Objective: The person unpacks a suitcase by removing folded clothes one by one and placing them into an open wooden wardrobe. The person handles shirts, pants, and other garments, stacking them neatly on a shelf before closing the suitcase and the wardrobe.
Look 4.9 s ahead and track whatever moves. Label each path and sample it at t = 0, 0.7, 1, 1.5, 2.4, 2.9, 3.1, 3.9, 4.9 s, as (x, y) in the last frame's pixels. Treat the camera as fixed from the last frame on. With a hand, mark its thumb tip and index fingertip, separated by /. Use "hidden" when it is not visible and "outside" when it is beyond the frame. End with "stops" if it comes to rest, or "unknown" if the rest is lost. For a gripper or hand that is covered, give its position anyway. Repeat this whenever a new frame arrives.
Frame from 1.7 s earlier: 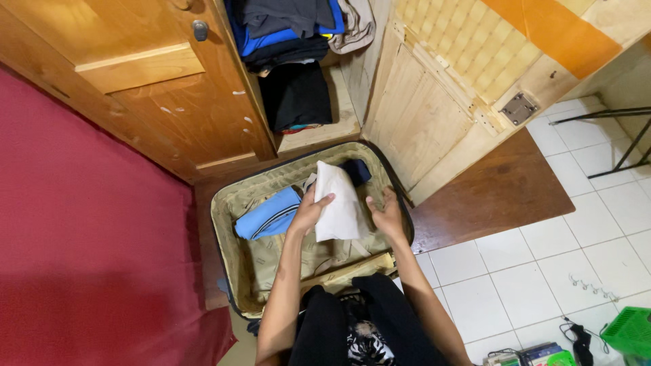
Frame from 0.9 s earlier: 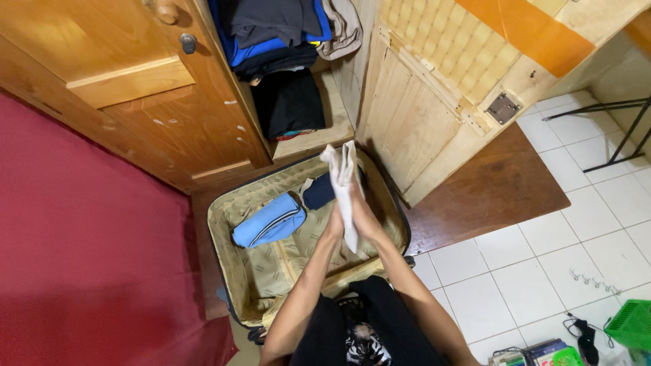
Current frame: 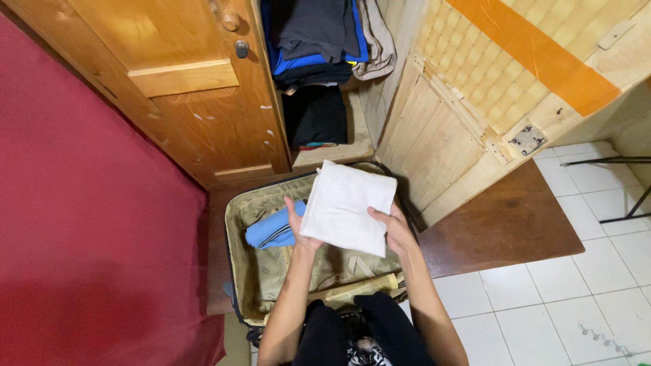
folded white garment: (349, 207) (351, 114) outside outside outside outside outside outside hidden
light blue printed shirt: (273, 228) (273, 228) (273, 228) (273, 228) (273, 228) (273, 228) (273, 228) (273, 228) (278, 214)
left hand: (290, 196)/(329, 184) (310, 94)/(297, 64) outside outside outside outside outside (281, 59)/(280, 61) (283, 228)/(272, 205)
right hand: (369, 211)/(370, 194) (383, 92)/(393, 61) outside outside outside outside outside (307, 62)/(308, 54) (301, 231)/(296, 218)

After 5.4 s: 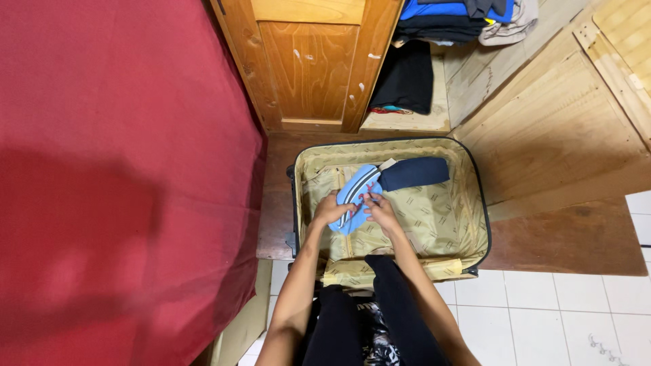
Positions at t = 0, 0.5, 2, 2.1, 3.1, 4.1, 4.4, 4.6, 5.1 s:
light blue printed shirt: (355, 198) (403, 200) (405, 206) (406, 207) (371, 206) (422, 196) (399, 195) (386, 200) (394, 214)
left hand: (354, 209)/(343, 196) (400, 217)/(384, 194) (389, 199)/(384, 192) (400, 202)/(390, 190) (381, 192)/(359, 178) (395, 204)/(379, 188) (402, 205)/(389, 180) (381, 199)/(376, 184) (387, 209)/(379, 192)
right hand: (364, 197)/(364, 196) (406, 197)/(396, 190) (429, 190)/(405, 185) (417, 195)/(401, 188) (411, 188)/(420, 176) (415, 186)/(412, 178) (401, 194)/(397, 176) (390, 203)/(393, 182) (406, 197)/(400, 196)

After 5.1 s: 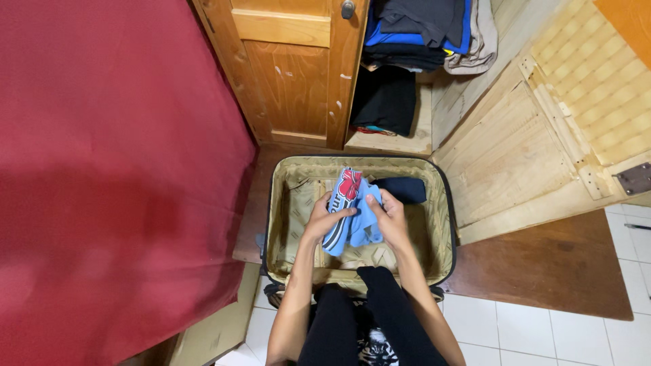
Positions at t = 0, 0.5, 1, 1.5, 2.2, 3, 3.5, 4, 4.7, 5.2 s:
light blue printed shirt: (352, 210) (353, 209) (329, 210) (334, 219) (345, 212) (370, 199) (379, 202) (399, 192) outside outside
left hand: (352, 211)/(347, 196) (335, 207)/(336, 197) (331, 203)/(333, 197) (328, 206)/(330, 199) (327, 197)/(329, 193) (365, 196)/(347, 175) (372, 214)/(373, 185) (397, 203)/(387, 179) outside outside
right hand: (368, 198)/(363, 198) (385, 194)/(383, 194) (367, 202)/(367, 198) (361, 215)/(355, 200) (414, 197)/(375, 204) (401, 185)/(371, 179) (387, 189)/(374, 187) (402, 184)/(396, 181) outside outside

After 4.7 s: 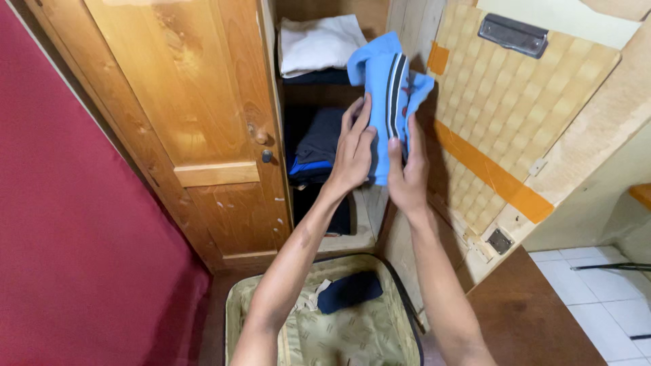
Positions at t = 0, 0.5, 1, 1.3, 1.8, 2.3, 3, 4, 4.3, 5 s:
light blue printed shirt: (390, 102) (376, 14) (378, 39) (376, 37) (389, 63) stops
rolled navy garment: (350, 292) (350, 292) (350, 292) (350, 292) (350, 292) (350, 292) (363, 295) (366, 286) (367, 235) (400, 24)
left hand: (371, 128)/(368, 95) (377, 49)/(382, 29) (374, 53)/(369, 49) (370, 57)/(365, 43) (372, 113)/(376, 95) (352, 245)/(357, 240) (353, 304)/(345, 281) (367, 276)/(358, 266) (360, 220)/(362, 215) (388, 58)/(371, 32)
right hand: (394, 139)/(410, 111) (388, 33)/(389, 23) (381, 43)/(380, 42) (379, 47)/(377, 45) (385, 99)/(379, 85) (363, 244)/(359, 237) (357, 307)/(352, 304) (369, 276)/(366, 270) (370, 237)/(389, 218) (396, 65)/(419, 33)

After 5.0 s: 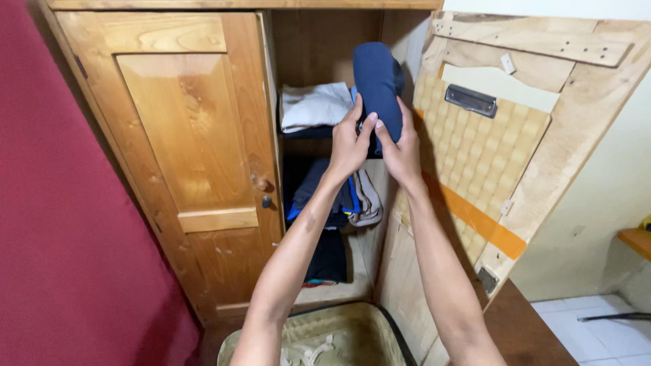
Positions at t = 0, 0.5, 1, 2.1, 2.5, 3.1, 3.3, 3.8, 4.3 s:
rolled navy garment: (378, 94) (372, 81) (373, 79) hidden hidden hidden hidden hidden hidden
suitcase with beige lining: (317, 343) (317, 343) (317, 343) (317, 343) outside outside outside outside outside
left hand: (372, 117)/(357, 96) (367, 79)/(365, 63) (363, 102)/(365, 81) outside outside outside outside outside outside
right hand: (379, 123)/(397, 97) (376, 75)/(393, 64) (375, 99)/(378, 84) outside outside outside outside outside outside

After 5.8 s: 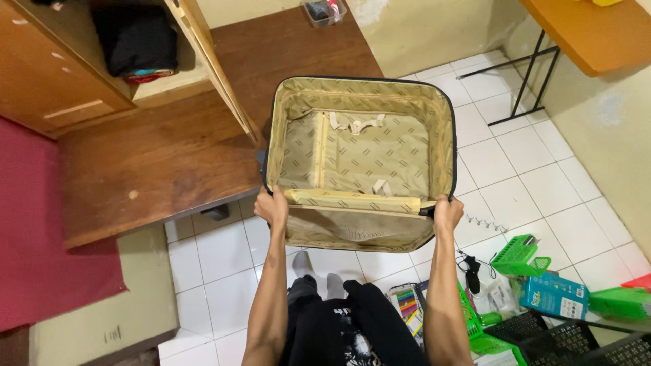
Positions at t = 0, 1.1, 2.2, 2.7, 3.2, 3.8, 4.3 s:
suitcase with beige lining: (361, 153) (306, 110) (309, 84) stops
wooden wardrobe door with clipboard inside: (209, 61) (130, 29) (106, 3) (106, 3) outside outside outside
left hand: (276, 186)/(270, 186) (233, 158)/(228, 160) (237, 123)/(214, 115) (110, 65)/(106, 71) (31, 3)/outside outside (193, 81)/(191, 70)
right hand: (440, 197)/(441, 197) (388, 130)/(388, 132) (317, 95)/(315, 81) (146, 68)/(137, 60) (50, 3)/outside outside (198, 70)/(197, 56)

